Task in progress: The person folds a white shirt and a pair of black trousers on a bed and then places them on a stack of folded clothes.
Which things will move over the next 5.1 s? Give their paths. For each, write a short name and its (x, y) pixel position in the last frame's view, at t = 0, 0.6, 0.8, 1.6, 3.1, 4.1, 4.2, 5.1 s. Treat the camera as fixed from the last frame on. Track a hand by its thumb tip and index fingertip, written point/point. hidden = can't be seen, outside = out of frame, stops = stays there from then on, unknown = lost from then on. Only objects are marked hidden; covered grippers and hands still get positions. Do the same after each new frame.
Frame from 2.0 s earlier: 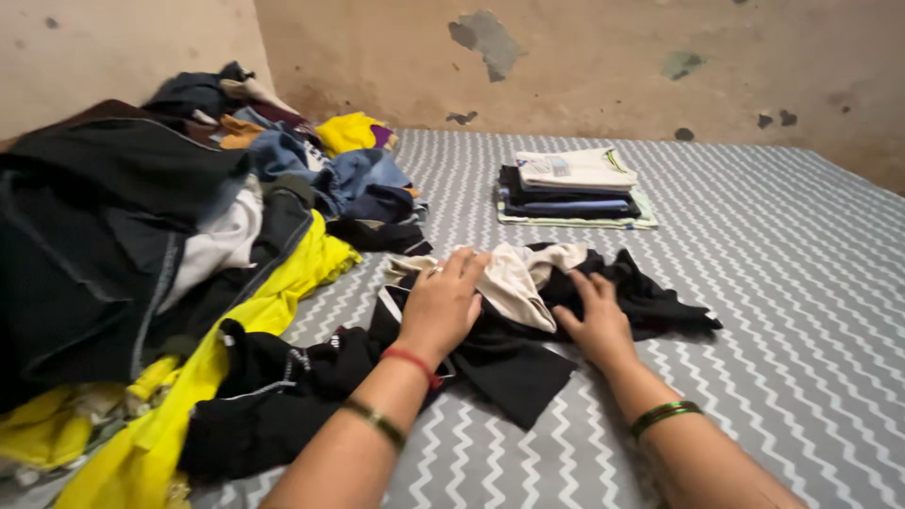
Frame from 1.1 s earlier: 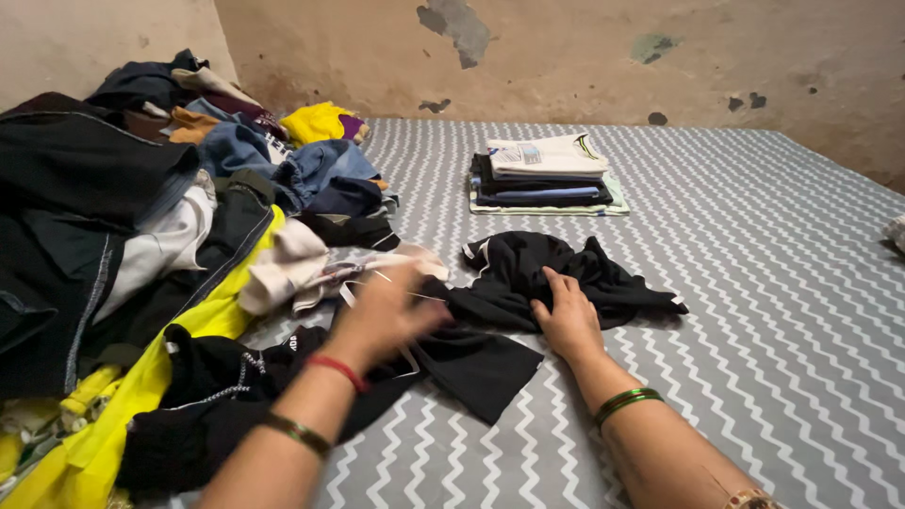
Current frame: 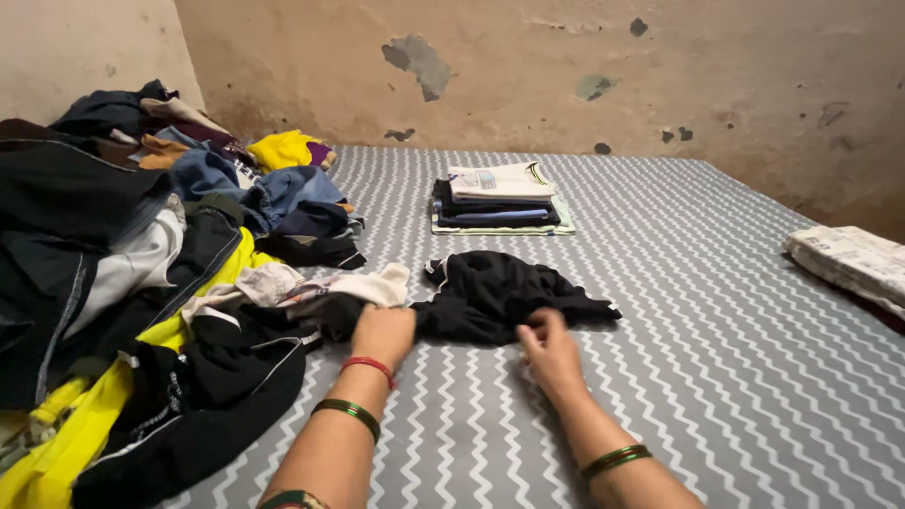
black trousers with white side stripes: (495, 297) (551, 343) (577, 339) (558, 343) (481, 368) (474, 342) (482, 343) (492, 341)
left hand: (413, 324)/(407, 319) (542, 358)/(539, 353) (478, 347)/(464, 328) (441, 351)/(439, 324) (408, 309)/(404, 309) (447, 298)/(434, 271) (484, 320)/(475, 296) (510, 407)/(518, 395)
right hand: (521, 331)/(530, 319) (635, 371)/(627, 362) (693, 310)/(682, 299) (585, 335)/(581, 319) (585, 297)/(594, 297) (591, 292)/(599, 280) (587, 308)/(594, 296) (656, 415)/(634, 393)

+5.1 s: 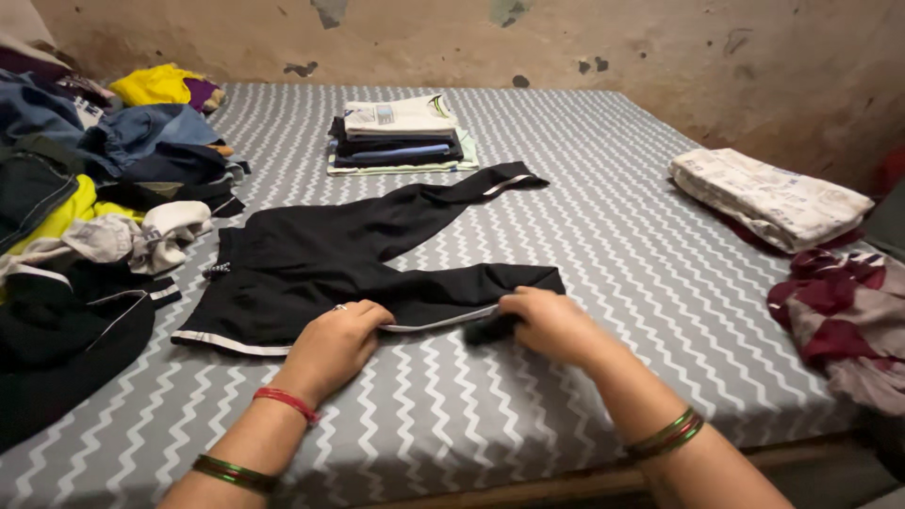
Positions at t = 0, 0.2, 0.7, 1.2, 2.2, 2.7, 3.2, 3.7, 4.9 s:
black trousers with white side stripes: (361, 271) (372, 270) (376, 272) (378, 274) (366, 275) (370, 281) (373, 272) (373, 272) (377, 294)
left hand: (377, 334)/(386, 321) (371, 333)/(383, 321) (373, 330)/(381, 320) (376, 330)/(381, 319) (343, 366)/(354, 353) (306, 363)/(315, 343) (289, 338)/(290, 329) (223, 325)/(209, 323) (381, 289)/(381, 279)
right hand: (520, 328)/(502, 311) (610, 289)/(592, 273) (572, 298)/(572, 285) (564, 386)/(564, 429) (432, 446)/(417, 468) (324, 422)/(310, 442) (525, 310)/(523, 285) (527, 320)/(529, 314) (614, 273)/(637, 267)

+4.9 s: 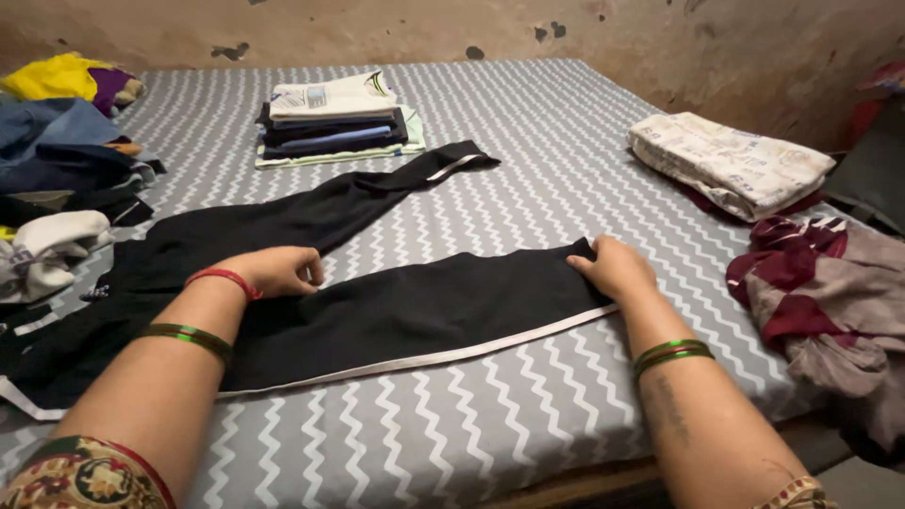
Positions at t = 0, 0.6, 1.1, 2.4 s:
black trousers with white side stripes: (311, 300) (318, 274) (320, 284) (326, 279)
left hand: (317, 293)/(319, 282) (428, 315)/(424, 293) (501, 477)/(517, 361) (471, 375)/(472, 332)
right hand: (570, 258)/(595, 251) (586, 256)/(614, 249) (624, 275)/(646, 267) (631, 275)/(649, 262)

